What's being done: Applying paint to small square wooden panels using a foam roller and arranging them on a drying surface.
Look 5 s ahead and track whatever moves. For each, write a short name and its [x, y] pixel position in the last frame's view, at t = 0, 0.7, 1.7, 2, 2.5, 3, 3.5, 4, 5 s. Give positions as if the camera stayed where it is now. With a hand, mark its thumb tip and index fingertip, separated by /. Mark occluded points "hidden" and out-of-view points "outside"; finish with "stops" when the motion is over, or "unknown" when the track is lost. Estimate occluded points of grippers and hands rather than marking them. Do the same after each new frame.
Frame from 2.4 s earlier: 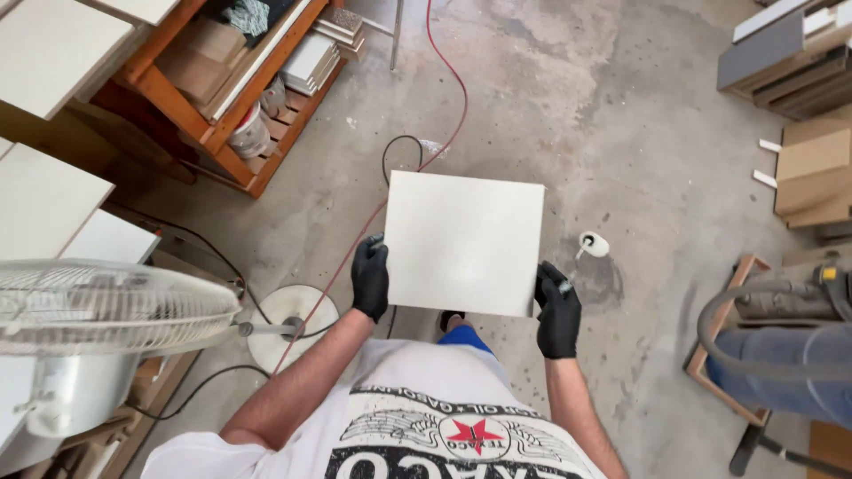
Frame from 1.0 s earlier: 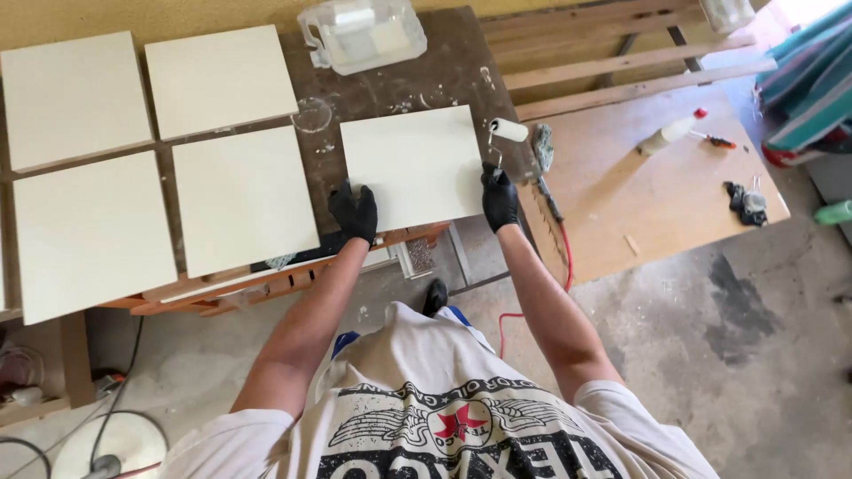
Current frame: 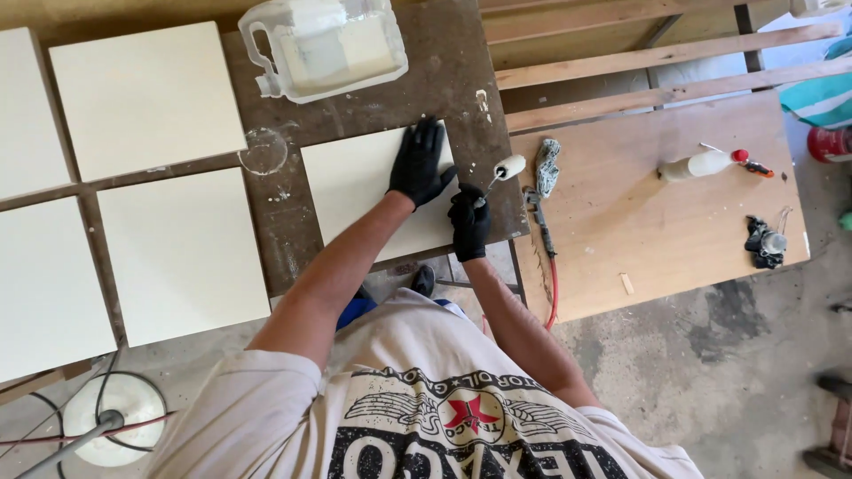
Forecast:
small foam paint roller: [507, 170] [532, 177] [355, 37] [352, 43] [348, 43] [361, 34] [305, 53] [321, 50] [294, 56]
left hand: [456, 170]/[442, 126] [386, 183]/[360, 140] [272, 74]/[250, 65] [279, 74]/[259, 60] [269, 72]/[254, 62] stops
right hand: [472, 191]/[460, 186] [485, 188]/[483, 186] [387, 66]/[384, 50] outside outside outside outside [326, 3]/[333, 2] [298, 17]/[305, 17]

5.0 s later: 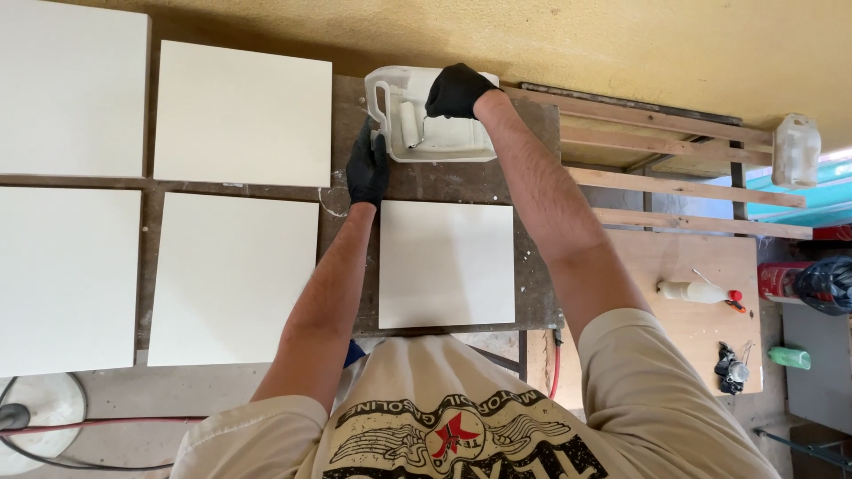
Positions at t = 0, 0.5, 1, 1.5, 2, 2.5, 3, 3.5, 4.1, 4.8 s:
small foam paint roller: [411, 125] [458, 127] [415, 121] [476, 128] [451, 269] [418, 231] [415, 240] [418, 274] [442, 247] [463, 213]
left hand: [381, 134]/[367, 119] [382, 131]/[368, 118] [379, 130]/[366, 118] [379, 128]/[365, 111] [379, 247]/[374, 238] [362, 282]/[362, 260] stops
right hand: [429, 96]/[432, 96] [475, 99]/[476, 100] [441, 104]/[442, 106] [515, 160]/[510, 143] [480, 304]/[474, 280] [421, 268]/[421, 263] [407, 277]/[412, 257] [404, 318]/[412, 296] [439, 284]/[442, 264] [467, 243]/[469, 232]

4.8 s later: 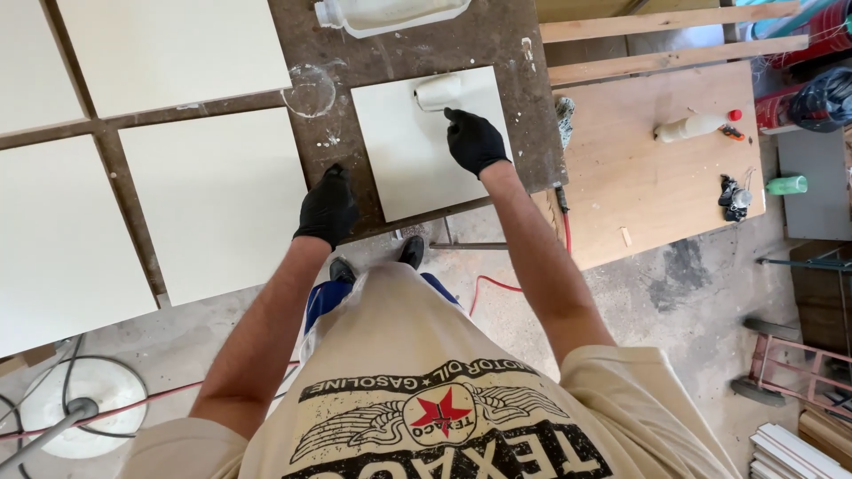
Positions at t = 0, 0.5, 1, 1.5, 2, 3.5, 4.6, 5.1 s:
small foam paint roller: [438, 92] [456, 93] [471, 110] [484, 133] [500, 166] [480, 83] [401, 94] [474, 95]
right hand: [450, 124]/[449, 112] [460, 128]/[458, 109] [476, 148]/[474, 133] [485, 167]/[482, 152] [503, 197]/[502, 188] [505, 83]/[512, 77] [424, 89]/[426, 86] [517, 120]/[512, 96]

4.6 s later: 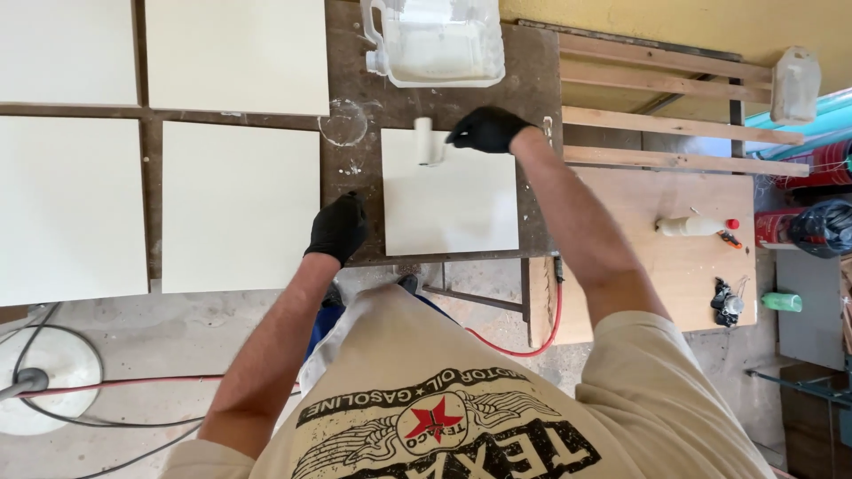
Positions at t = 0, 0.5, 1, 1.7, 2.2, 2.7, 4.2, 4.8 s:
small foam paint roller: [426, 141] [493, 156] [521, 230] [478, 234] [455, 233] [403, 235] [424, 243] [406, 145]
right hand: [448, 141]/[450, 139] [528, 187]/[527, 165] [552, 230]/[549, 223] [510, 239]/[506, 235] [489, 240]/[484, 235] [434, 234]/[430, 231] [448, 272]/[445, 262] [410, 180]/[410, 162]

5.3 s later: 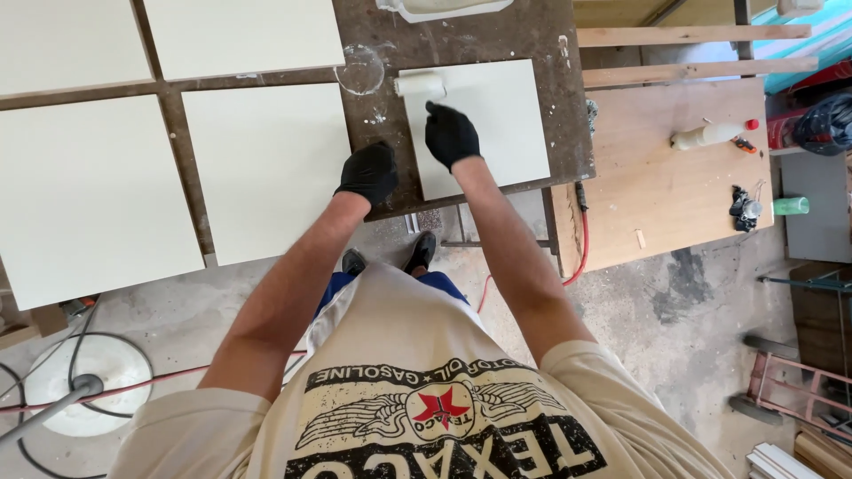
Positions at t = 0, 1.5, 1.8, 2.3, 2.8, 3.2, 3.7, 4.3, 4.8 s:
small foam paint roller: [419, 87] [430, 96] [442, 177] [444, 181] [450, 137] [451, 73] [468, 113] [483, 93] [501, 145]
left hand: [398, 166]/[389, 150] [402, 166]/[392, 154] [402, 169]/[393, 164] [394, 166]/[387, 170] [391, 164]/[384, 173] [393, 163]/[384, 163] [392, 148]/[383, 143] [383, 148]/[372, 129] [387, 144]/[377, 135]
right hand: [431, 122]/[426, 107] [438, 134]/[437, 115] [450, 217]/[449, 196] [454, 222]/[453, 203] [460, 171]/[461, 158] [460, 106]/[461, 94] [473, 146]/[472, 130] [492, 130]/[489, 114] [502, 182]/[500, 166]

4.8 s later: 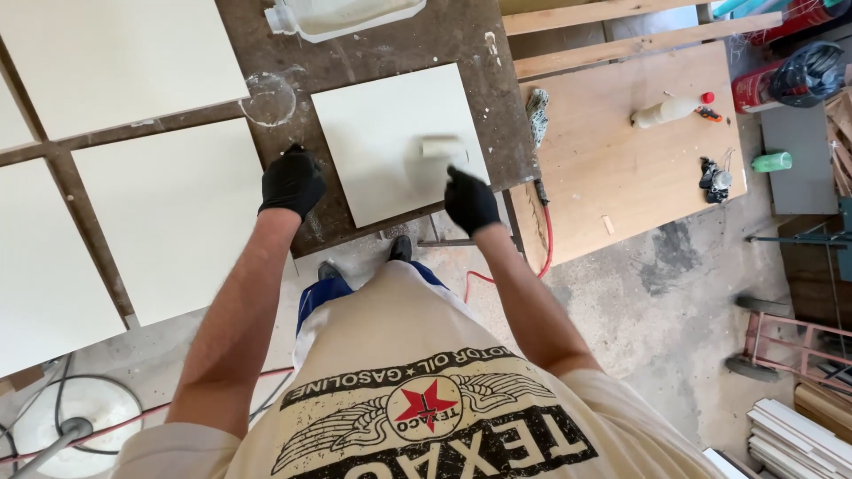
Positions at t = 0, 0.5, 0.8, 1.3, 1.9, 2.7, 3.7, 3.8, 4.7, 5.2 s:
small foam paint roller: [443, 149] [462, 167] [455, 99] [451, 63] [455, 75] [510, 172] [471, 178] [441, 189] [492, 170] [454, 163]
left hand: [312, 168]/[304, 158] [314, 165]/[307, 164] [314, 169]/[309, 171] [309, 179]/[312, 172] stops
right hand: [449, 188]/[445, 171] [479, 207]/[474, 202] [463, 131]/[465, 123] [464, 98]/[458, 86] [461, 111]/[462, 97] [550, 179]/[544, 169] [499, 174]/[500, 171] [474, 185]/[469, 179] [527, 163]/[528, 159] [486, 155]/[482, 145]

